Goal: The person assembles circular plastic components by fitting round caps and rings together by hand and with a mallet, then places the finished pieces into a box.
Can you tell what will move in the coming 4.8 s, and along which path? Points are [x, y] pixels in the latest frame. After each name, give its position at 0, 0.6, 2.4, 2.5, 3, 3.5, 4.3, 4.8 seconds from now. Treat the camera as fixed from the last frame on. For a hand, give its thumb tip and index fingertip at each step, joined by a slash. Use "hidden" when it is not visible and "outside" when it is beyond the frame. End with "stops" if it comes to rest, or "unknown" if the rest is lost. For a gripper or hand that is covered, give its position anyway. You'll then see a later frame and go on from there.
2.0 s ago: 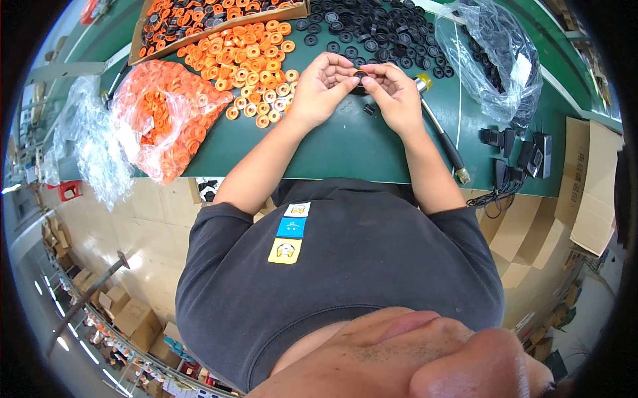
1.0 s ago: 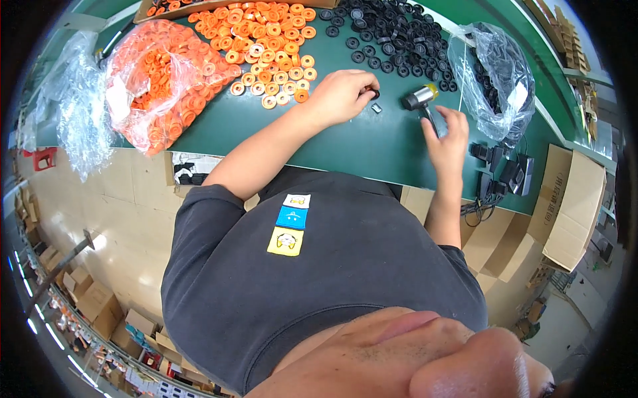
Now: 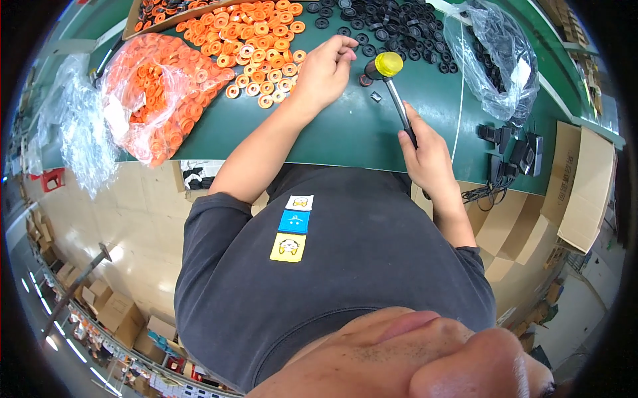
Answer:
mallet with yellow and black head: [403, 115] [400, 119] [444, 115] [450, 116] stops
black round cap: hidden hidden hidden hidden [352, 44] [357, 51] [361, 70] [360, 58]
left hand: [347, 53]/[352, 44] [345, 49]/[348, 37] outside outside [301, 36]/[294, 24] [322, 42]/[316, 32] [332, 29]/[329, 28] [345, 40]/[344, 38]
right hand: [403, 133]/[406, 104] [401, 137]/[401, 109] [445, 124]/[446, 111] [422, 120]/[421, 108] [355, 68]/[343, 49] [359, 71]/[351, 56] [354, 75]/[354, 66] [365, 58]/[361, 50]

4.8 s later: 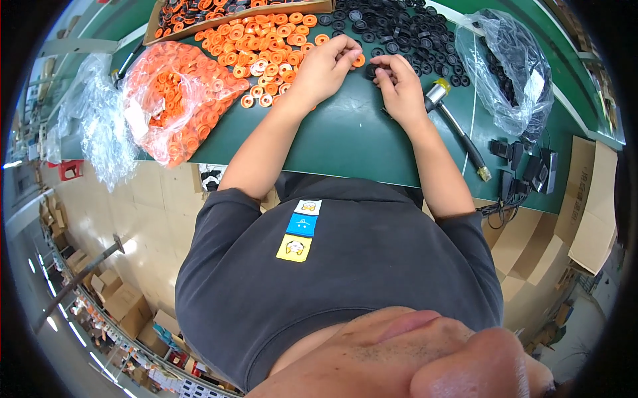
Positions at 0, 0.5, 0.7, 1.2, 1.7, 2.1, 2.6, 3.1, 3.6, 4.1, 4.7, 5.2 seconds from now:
orange plastic ring: [358, 61] [367, 63] [367, 63] [371, 62] [374, 64] [373, 66] [374, 69] [375, 69] [375, 69] [378, 62] stops
black round cap: [372, 71] [382, 62] [380, 62] [383, 60] [387, 60] [382, 65] stops
left hand: [357, 53]/[356, 50] [360, 55]/[369, 55] [362, 57]/[372, 56] [366, 63]/[374, 53] [367, 66]/[375, 54] [367, 69]/[374, 57] [367, 70]/[375, 60] [367, 70]/[373, 58] [367, 69]/[373, 59] [372, 65]/[376, 55] stops
right hand: [377, 71]/[373, 62] [381, 67]/[382, 51] [377, 71]/[379, 53] [377, 69]/[382, 52] [381, 68]/[387, 51] [377, 73]/[382, 55] [373, 76]/[379, 57] [373, 77]/[381, 60] [372, 80]/[380, 62] [376, 70]/[376, 57] [378, 69]/[375, 61] [388, 61]/[377, 59]

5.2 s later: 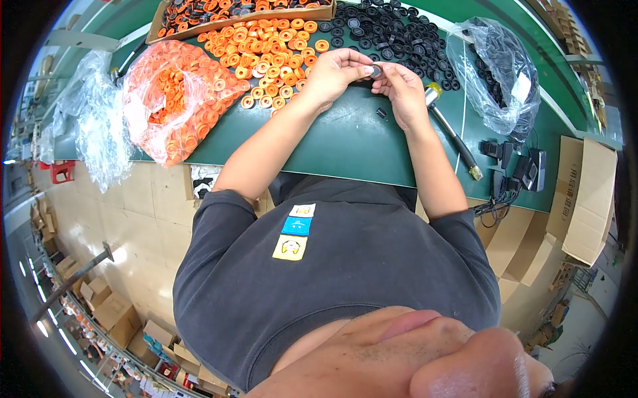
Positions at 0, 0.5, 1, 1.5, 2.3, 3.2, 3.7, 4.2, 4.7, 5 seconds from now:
orange plastic ring: [375, 71] [377, 69] [377, 70] [376, 70] [373, 68] [369, 61] [372, 65] [380, 76] [401, 140] [398, 145]
black round cap: [375, 71] [377, 69] [377, 70] [376, 70] [373, 69] [369, 61] [372, 65] [380, 76] [401, 140] [398, 145]
left hand: [370, 68]/[370, 63] [371, 70]/[373, 60] [373, 75]/[378, 60] [375, 80]/[376, 63] [369, 70]/[370, 60] [368, 62]/[373, 51] [373, 77]/[377, 53] [382, 88]/[391, 65] [390, 153]/[409, 130] [386, 156]/[405, 135]
right hand: [383, 66]/[373, 65] [384, 66]/[375, 62] [384, 67]/[377, 60] [387, 65]/[376, 60] [373, 75]/[372, 59] [434, 237]/[468, 229] [436, 275]/[474, 292] [407, 141]/[434, 151] [398, 158]/[390, 151] [389, 163]/[386, 155]

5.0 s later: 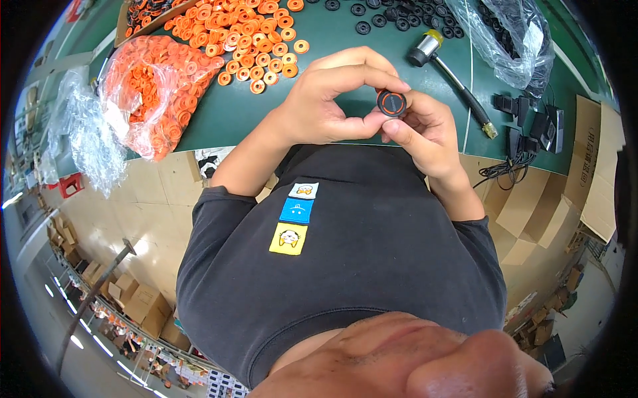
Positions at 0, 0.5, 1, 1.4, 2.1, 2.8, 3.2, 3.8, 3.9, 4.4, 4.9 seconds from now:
orange plastic ring: [392, 103] [380, 98] [375, 105] [371, 91] [363, 137] [359, 141] [357, 143] [353, 140] [352, 135] [354, 146] [354, 139]
black round cap: [392, 103] [382, 100] [376, 105] [371, 91] [374, 140] [370, 144] [368, 146] [363, 139] [362, 137] [366, 147] [363, 145]
left hand: [379, 118]/[399, 91] [366, 109]/[390, 85] [366, 117]/[381, 96] [365, 109]/[377, 83] [356, 137]/[361, 124] [353, 154]/[360, 139] [351, 149]/[355, 136] [344, 143]/[350, 128] [345, 141]/[348, 127] [345, 150]/[350, 137] [351, 145]/[349, 134]
right hand: [384, 126]/[379, 117] [380, 113]/[375, 106] [376, 113]/[381, 117] [374, 113]/[371, 100] [366, 143]/[368, 130] [358, 164]/[357, 150] [360, 159]/[356, 144] [354, 146]/[353, 135] [354, 146]/[355, 133] [357, 152]/[357, 139] [356, 156]/[351, 139]

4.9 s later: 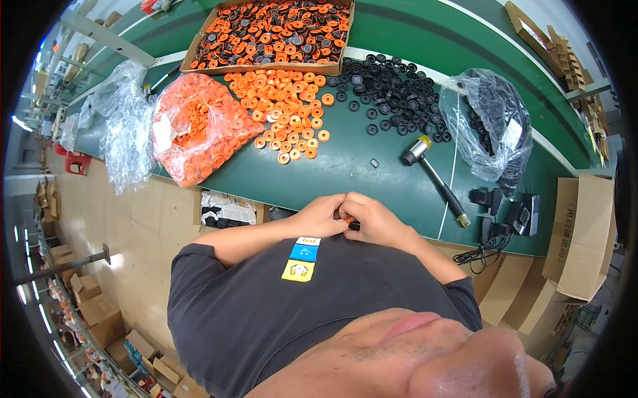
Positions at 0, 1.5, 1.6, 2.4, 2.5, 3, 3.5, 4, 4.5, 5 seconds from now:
orange plastic ring: [348, 219] [364, 176] [364, 176] [365, 182] [365, 183] [366, 180] [363, 183] stops
black round cap: [354, 225] [372, 182] [372, 183] [371, 183] [370, 184] [377, 181] [369, 184] [374, 185] [370, 186] [369, 186]
left hand: [345, 223]/[345, 215] [363, 184]/[367, 173] [363, 183]/[367, 169] [361, 188]/[370, 174] [360, 188]/[370, 174] [359, 185]/[369, 171] [358, 187]/[368, 173] [360, 186]/[370, 172] [359, 189]/[370, 176] [357, 191]/[367, 176]
right hand: [347, 232]/[346, 217] [368, 190]/[376, 173] [367, 191]/[376, 173] [368, 192]/[374, 173] [367, 193]/[373, 174] [370, 192]/[379, 173] [366, 194]/[372, 176] stops

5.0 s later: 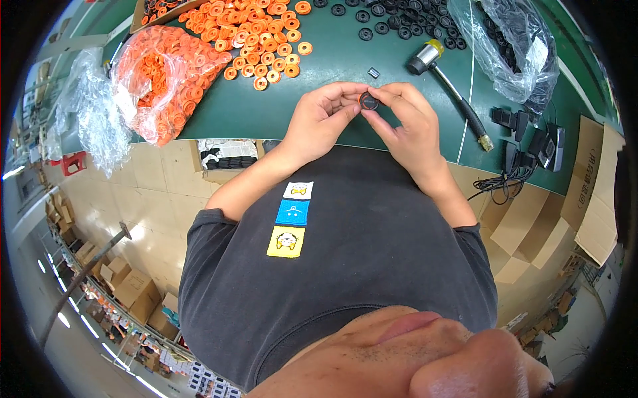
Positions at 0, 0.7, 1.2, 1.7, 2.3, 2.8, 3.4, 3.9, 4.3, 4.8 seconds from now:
left hand: [355, 108]/[366, 89] [355, 107]/[364, 89] [354, 106]/[364, 90] [353, 109]/[362, 93] [359, 103]/[365, 89] [359, 102]/[365, 91] [361, 95]/[365, 88] [360, 90]/[364, 83] [355, 88]/[365, 83] [358, 93]/[364, 81]

